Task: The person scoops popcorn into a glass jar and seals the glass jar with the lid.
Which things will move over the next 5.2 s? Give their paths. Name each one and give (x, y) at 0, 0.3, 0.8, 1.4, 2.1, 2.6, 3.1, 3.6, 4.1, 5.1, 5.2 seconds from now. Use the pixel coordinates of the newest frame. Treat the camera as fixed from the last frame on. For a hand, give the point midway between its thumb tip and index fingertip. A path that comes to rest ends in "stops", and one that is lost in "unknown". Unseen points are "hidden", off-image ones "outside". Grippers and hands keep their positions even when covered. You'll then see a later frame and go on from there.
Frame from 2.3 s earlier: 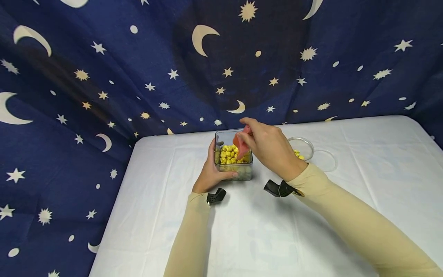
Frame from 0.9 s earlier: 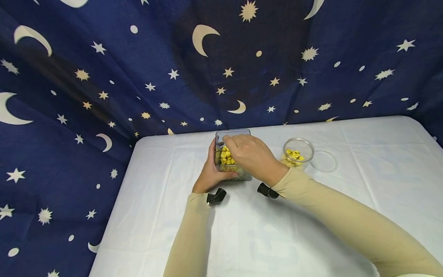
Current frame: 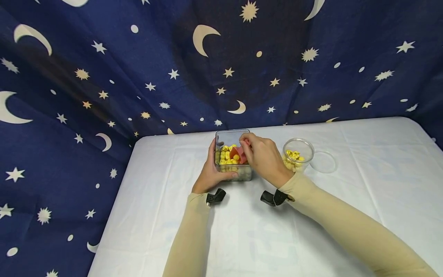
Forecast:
right hand: (247, 141) (246, 142) (245, 145) (247, 142) (254, 134) (252, 137) (257, 135) (262, 134) (259, 135) (266, 137) (268, 137)

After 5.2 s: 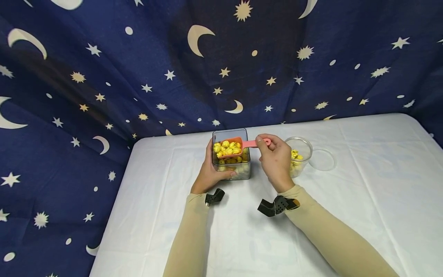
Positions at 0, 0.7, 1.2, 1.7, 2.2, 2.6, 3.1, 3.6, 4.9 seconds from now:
pink plastic scoop: (241, 145) (240, 145) (244, 148) (245, 149) (239, 147) (244, 148) (249, 146) (258, 145) (283, 141)
right hand: (265, 137) (264, 138) (268, 142) (269, 142) (263, 140) (269, 143) (275, 142) (284, 141) (312, 134)

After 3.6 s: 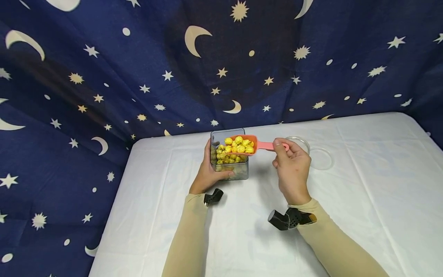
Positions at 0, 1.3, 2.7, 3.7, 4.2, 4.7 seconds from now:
pink plastic scoop: (256, 145) (281, 140) (326, 133) (331, 137) (334, 137) (336, 138)
right hand: (282, 140) (309, 133) (355, 124) (362, 127) (367, 128) (370, 127)

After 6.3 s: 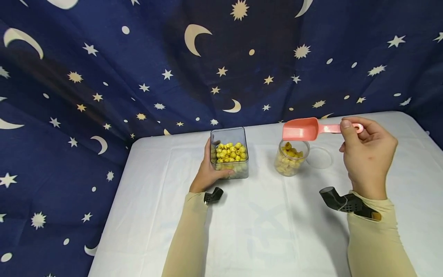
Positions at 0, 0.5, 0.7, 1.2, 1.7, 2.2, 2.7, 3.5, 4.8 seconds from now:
pink plastic scoop: (318, 129) (310, 131) (305, 131) (281, 136) (264, 136) (250, 138) (241, 139) (231, 141) (233, 148)
right hand: (351, 120) (342, 120) (339, 121) (311, 125) (290, 125) (271, 126) (253, 129) (240, 134) (239, 140)

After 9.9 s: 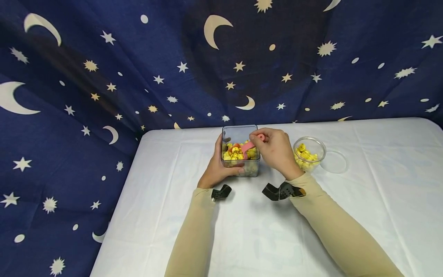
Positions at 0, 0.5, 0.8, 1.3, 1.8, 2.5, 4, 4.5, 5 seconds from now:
pink plastic scoop: (245, 148) (246, 146) (247, 145) (247, 145) (251, 144) (250, 143) (259, 142) (262, 140) (270, 140)
right hand: (257, 136) (264, 132) (268, 133) (266, 134) (273, 133) (273, 133) (286, 135) (291, 133) (299, 133)

